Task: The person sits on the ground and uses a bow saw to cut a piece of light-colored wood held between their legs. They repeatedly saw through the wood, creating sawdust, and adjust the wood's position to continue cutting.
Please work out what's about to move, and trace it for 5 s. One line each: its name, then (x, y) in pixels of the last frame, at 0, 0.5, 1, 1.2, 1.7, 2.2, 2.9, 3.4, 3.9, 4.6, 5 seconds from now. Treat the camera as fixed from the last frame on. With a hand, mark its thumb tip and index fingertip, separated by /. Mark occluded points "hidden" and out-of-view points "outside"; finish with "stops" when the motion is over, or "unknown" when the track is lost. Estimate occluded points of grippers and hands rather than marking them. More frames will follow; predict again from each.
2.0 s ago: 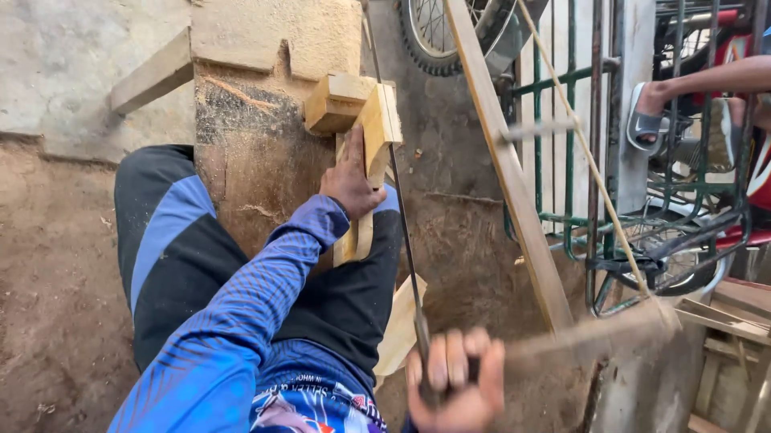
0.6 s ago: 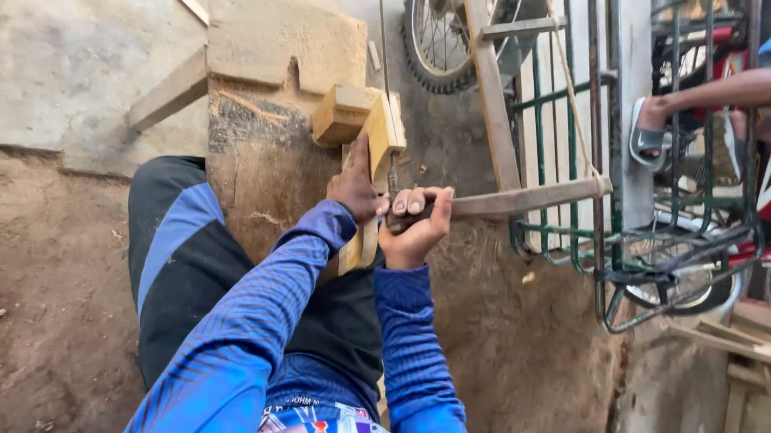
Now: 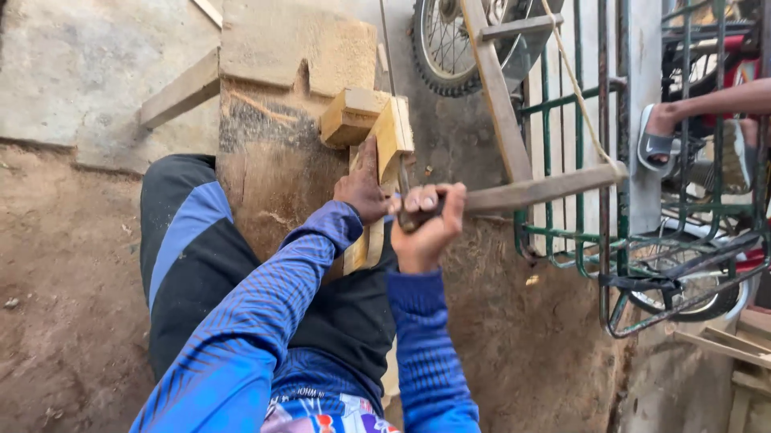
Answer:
wooden bow saw: (485, 51) (478, 31) (481, 71) (501, 51) (539, 81) (511, 98) (511, 96) (505, 93) (532, 73) (527, 91) (551, 107)
light wooden board with curved edge: (385, 156) (387, 155) (384, 160) (395, 148) (386, 190) (386, 190) (399, 187) (405, 172) (412, 165) (407, 167) (403, 164)
left hand: (396, 204)/(364, 135) (401, 200)/(364, 134) (394, 205)/(363, 137) (394, 202)/(363, 137) (224, 240)/(184, 189) (171, 263)/(154, 246) (408, 241)/(367, 179) (420, 213)/(382, 168) (422, 208)/(392, 156) (423, 208)/(392, 150) (413, 209)/(387, 139)
right hand: (467, 200)/(444, 217) (474, 171)/(448, 181) (491, 219)/(469, 242) (470, 163)/(452, 183) (483, 175)/(468, 190) (477, 182)/(463, 197) (492, 189)/(479, 202) (488, 193)/(475, 207) (490, 212)/(478, 220) (490, 213)/(478, 226) (517, 226)/(483, 223)

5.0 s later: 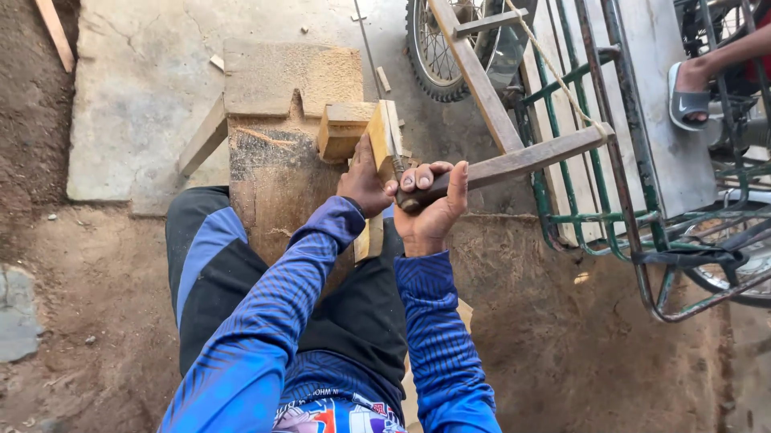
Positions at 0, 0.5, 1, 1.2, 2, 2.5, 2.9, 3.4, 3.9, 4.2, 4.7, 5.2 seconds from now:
wooden bow saw: (461, 48) (469, 51) (473, 43) (475, 50) (470, 50) (454, 34) (459, 78) (486, 119) (458, 66) (451, 54) (467, 85) (472, 109)
right hand: (469, 165)/(439, 170) (452, 172)/(431, 183) (453, 169)/(432, 184) (454, 170)/(434, 182) (458, 209)/(440, 232) (447, 170)/(427, 198) (473, 232)/(457, 259) (509, 313)/(478, 327) (485, 239)/(462, 257) (473, 196)/(450, 223) (491, 241)/(473, 265) (525, 279)/(498, 300)

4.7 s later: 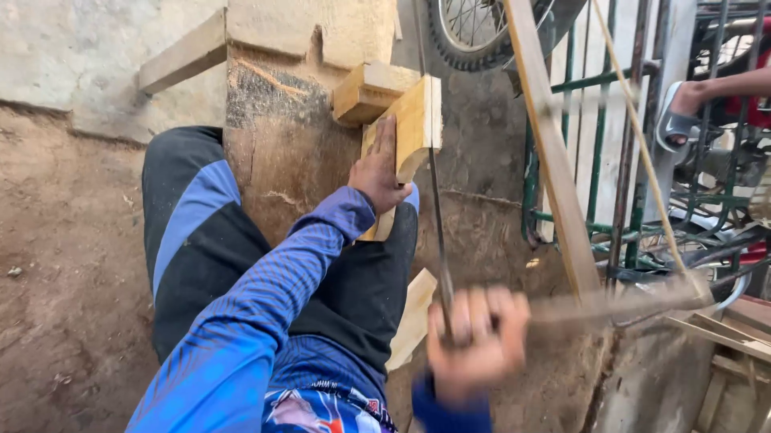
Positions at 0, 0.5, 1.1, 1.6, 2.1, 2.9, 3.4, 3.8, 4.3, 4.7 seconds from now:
wooden bow saw: (545, 120) (545, 152) (538, 130) (536, 140) (538, 126) (543, 87) (516, 44) (506, 39) (539, 93) (534, 223)
light wooden board with curved edge: (407, 137) (405, 140) (404, 139) (406, 139) (404, 139) (397, 143) (392, 155) (392, 155) (400, 141) (389, 142)
left hand: (409, 190)/(384, 115) (407, 189)/(383, 113) (405, 191)/(382, 116) (408, 191)/(384, 116) (406, 190)/(381, 118) (394, 214)/(376, 164) (336, 219)/(323, 193) (349, 228)/(328, 190) (406, 188)/(378, 127) (396, 185)/(376, 124)
right hand: (519, 296)/(494, 313) (549, 350)/(515, 362) (569, 325)/(531, 328) (531, 345)/(499, 345) (506, 306)/(478, 316) (483, 205)/(464, 212) (489, 208)/(472, 216) (493, 204)/(475, 210) (481, 212)/(454, 222) (475, 416)/(456, 421)

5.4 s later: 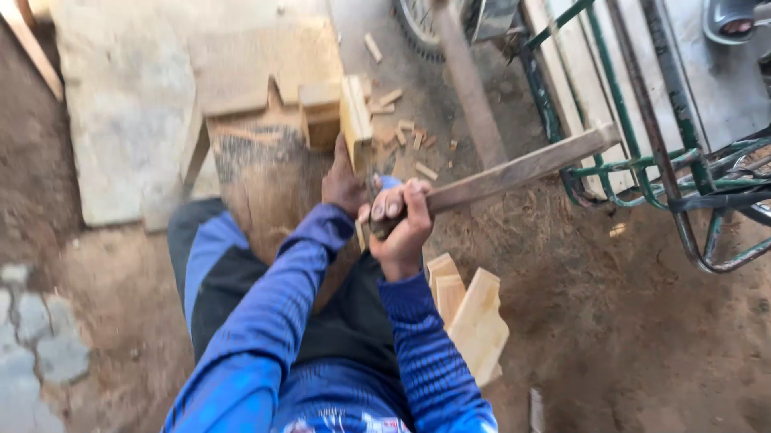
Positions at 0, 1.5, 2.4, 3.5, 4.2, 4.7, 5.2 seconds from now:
wooden bow saw: (458, 48) (432, 21) (451, 59) (509, 121) (497, 126) (496, 134) outside
light wooden board with curved edge: (355, 132) (370, 143) (376, 141) (375, 138) (376, 143) (377, 140) (379, 137)
left hand: (378, 180)/(336, 133) (391, 193)/(348, 157) (393, 193)/(352, 155) (391, 177)/(345, 127) (389, 181)/(345, 133) (394, 180)/(349, 131) (398, 177)/(345, 129)
right hand: (418, 182)/(405, 203) (427, 182)/(419, 198) (433, 185)/(423, 202) (515, 348)/(500, 354) (517, 362)/(483, 358) (522, 355)/(481, 352) (453, 160)/(424, 169)

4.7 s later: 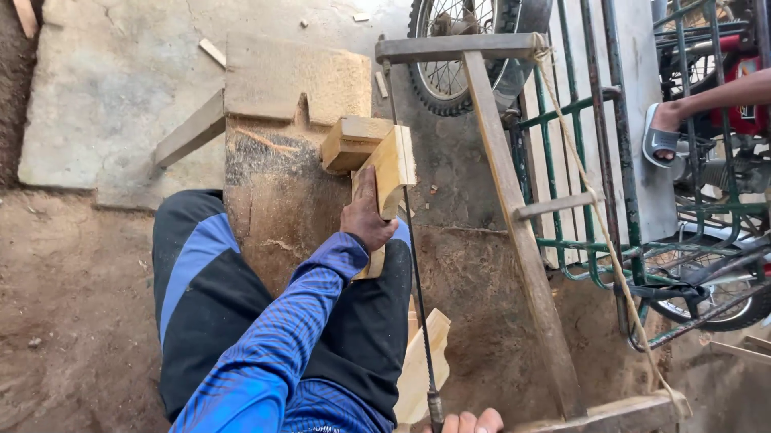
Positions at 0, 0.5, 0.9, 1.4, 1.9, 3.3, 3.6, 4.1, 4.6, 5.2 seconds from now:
wooden bow saw: (516, 214) (472, 76) (476, 86) (477, 92) (475, 93) (486, 86) (480, 88) (487, 122) (502, 182) (494, 159)
right hand: (508, 413)/(476, 407) (473, 225)/(446, 227) (470, 226)/(444, 229) (465, 223)/(442, 230) (463, 221)/(442, 228) (452, 244)/(437, 254) (461, 246)/(444, 254) (455, 280)/(441, 292) (479, 367)/(459, 374) (489, 348)/(466, 351)

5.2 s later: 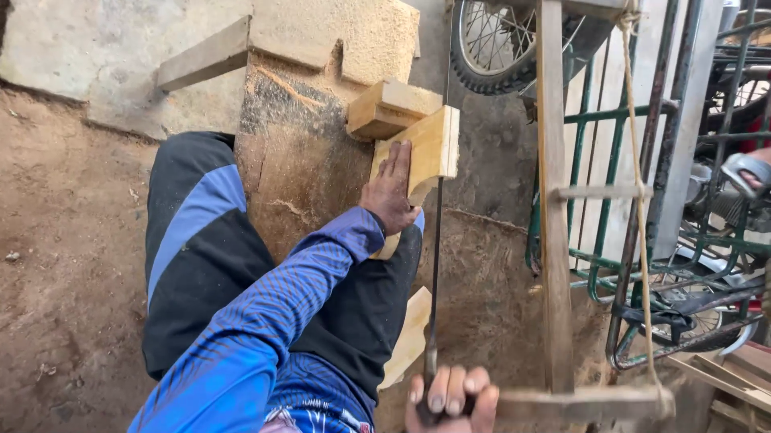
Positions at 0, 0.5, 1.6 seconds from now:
wooden bow saw: (553, 196) (554, 150) (556, 140)
right hand: (497, 387)/(473, 383) (528, 341)/(501, 343) (506, 329)/(482, 328)

